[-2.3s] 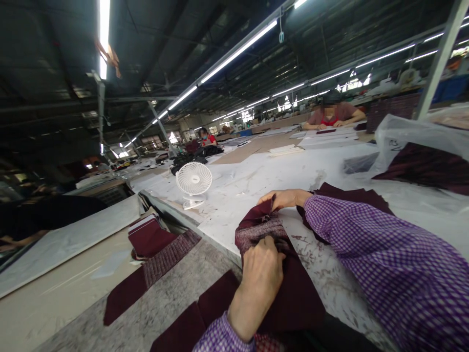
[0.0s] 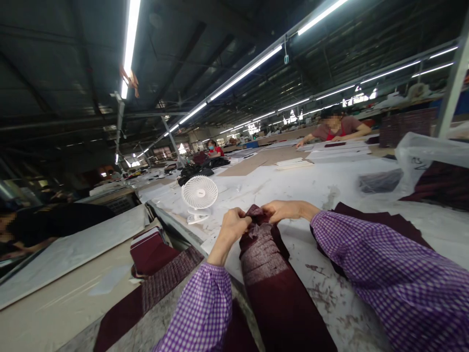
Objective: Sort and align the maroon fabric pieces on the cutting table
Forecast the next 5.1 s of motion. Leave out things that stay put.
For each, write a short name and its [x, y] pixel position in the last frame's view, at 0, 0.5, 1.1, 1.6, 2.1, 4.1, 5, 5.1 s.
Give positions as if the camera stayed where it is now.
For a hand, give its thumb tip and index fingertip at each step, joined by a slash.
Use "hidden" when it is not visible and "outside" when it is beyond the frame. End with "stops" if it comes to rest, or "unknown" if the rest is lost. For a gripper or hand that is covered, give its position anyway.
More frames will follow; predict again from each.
stack of maroon fabric pieces with grey fuzzy ends: [268, 266] [261, 253] [263, 256] [262, 255] [259, 259] [242, 246] [247, 245] [246, 243]
left hand: [248, 221]/[248, 221] [221, 216]/[218, 215] [234, 213]/[233, 218] [232, 212]/[226, 212] [243, 215]/[236, 212] [255, 255]/[261, 239] [254, 262]/[256, 249] [255, 262]/[253, 253]
right hand: [272, 226]/[260, 224] [273, 229]/[261, 226] [275, 228]/[265, 226] [269, 225]/[253, 204] [270, 230]/[246, 218] [272, 230]/[256, 220] [270, 212]/[269, 211] [266, 209]/[267, 209]

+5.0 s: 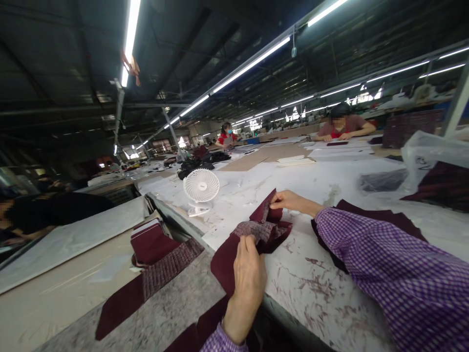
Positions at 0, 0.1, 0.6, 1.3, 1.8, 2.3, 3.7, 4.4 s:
stack of maroon fabric pieces with grey fuzzy ends: [248, 238] [247, 236] [250, 243] [250, 244] [236, 243] [243, 246] [243, 253] [241, 254]
maroon fabric piece with grey tip: [265, 208] [265, 206] [267, 203] [267, 185] [268, 180] [266, 215] stops
maroon fabric piece: hidden hidden hidden hidden hidden hidden [284, 245] [273, 250]
left hand: [255, 254]/[257, 241] [256, 255]/[254, 245] [244, 257]/[250, 259] [238, 261]/[245, 265] [227, 255]/[228, 261] [228, 258]/[232, 259] [293, 274]/[286, 268] [265, 276]/[272, 275]
right hand: [272, 207]/[271, 206] [268, 204]/[269, 203] [268, 188]/[267, 191] [270, 174]/[270, 176] [276, 172]/[275, 173] [280, 216]/[266, 207] [306, 241]/[285, 238] [291, 255]/[288, 264]

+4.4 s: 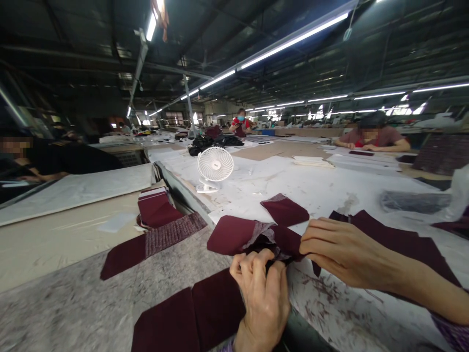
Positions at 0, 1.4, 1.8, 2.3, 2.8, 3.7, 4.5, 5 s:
stack of maroon fabric pieces with grey fuzzy ends: [253, 239] [258, 242] [257, 245] [264, 253] [262, 256] [266, 255] [258, 250] [259, 250]
maroon fabric piece: [289, 242] [307, 232] [306, 241] [314, 248] [312, 247] [314, 254] [307, 231] [299, 226]
left hand: [276, 265]/[284, 265] [297, 296]/[294, 274] [268, 284]/[284, 280] [250, 270]/[249, 255] [265, 280]/[249, 258] [240, 273]/[252, 265] [247, 266]/[257, 264] [253, 273]/[247, 251]
right hand: [310, 252]/[303, 259] [309, 218]/[312, 224] [305, 225]/[310, 233] [306, 227]/[308, 233] [306, 229]/[308, 235] [313, 240]/[315, 245] [320, 218]/[316, 218] [315, 214]/[312, 215]

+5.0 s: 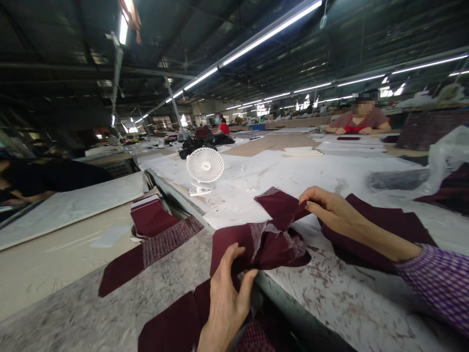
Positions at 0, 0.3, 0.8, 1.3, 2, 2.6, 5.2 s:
stack of maroon fabric pieces with grey fuzzy ends: [253, 246] [251, 245] [249, 243] [247, 243] [243, 244] [247, 252] [257, 256]
maroon fabric piece: [290, 217] [291, 220] [292, 225] [286, 233] [283, 226] [298, 261] [337, 255]
left hand: [249, 269]/[241, 249] [280, 269]/[267, 252] [255, 255]/[267, 250] [263, 255]/[271, 251] [258, 258]/[266, 261] [257, 275]/[268, 281] [243, 230]/[245, 228]

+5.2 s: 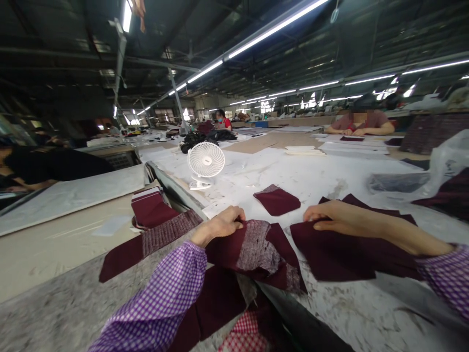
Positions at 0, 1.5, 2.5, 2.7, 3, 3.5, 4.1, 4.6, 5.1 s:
maroon fabric piece: [331, 251] [300, 230] [300, 230] [300, 230] [300, 230] hidden hidden hidden hidden
maroon fabric piece: hidden [270, 235] [309, 242] [316, 244] [327, 246] [329, 277] stops
maroon fabric piece: hidden hidden hidden hidden hidden hidden [267, 239] [275, 239] [382, 254]
left hand: [241, 225]/[243, 222] [231, 219]/[234, 217] [234, 230]/[238, 229] [234, 230]/[238, 229] [234, 230]/[238, 229] [235, 230]/[238, 227] [235, 230]/[237, 227] [237, 230]/[243, 229] [237, 230]/[242, 228]
right hand: [314, 221]/[308, 225] [274, 220]/[275, 220] unknown

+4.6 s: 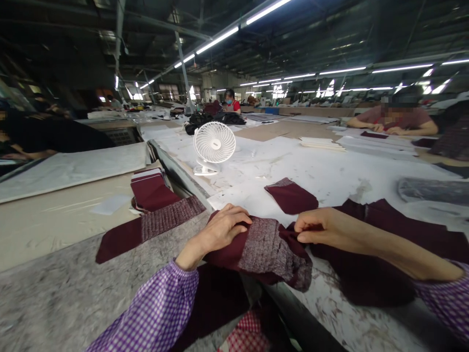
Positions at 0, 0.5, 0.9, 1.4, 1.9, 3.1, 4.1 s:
stack of maroon fabric pieces with grey fuzzy ends: [256, 248] [255, 250] [257, 250] [257, 250] [246, 250] [248, 254] [238, 244]
maroon fabric piece: [295, 244] outside [323, 223] [323, 223] [323, 223] [323, 223] hidden
maroon fabric piece: hidden hidden hidden hidden [270, 240] [270, 245] [264, 251]
left hand: [247, 227]/[253, 225] [246, 227]/[253, 225] [247, 227]/[253, 225] [246, 228]/[252, 222] [245, 228]/[251, 222] [245, 228]/[250, 210] [225, 222]/[229, 217]
right hand: [298, 238]/[308, 242] [426, 239]/[395, 228] [328, 196]/[325, 188] [287, 231]/[277, 222] [277, 227]/[278, 224] [264, 233]/[252, 223] [280, 234]/[280, 231]

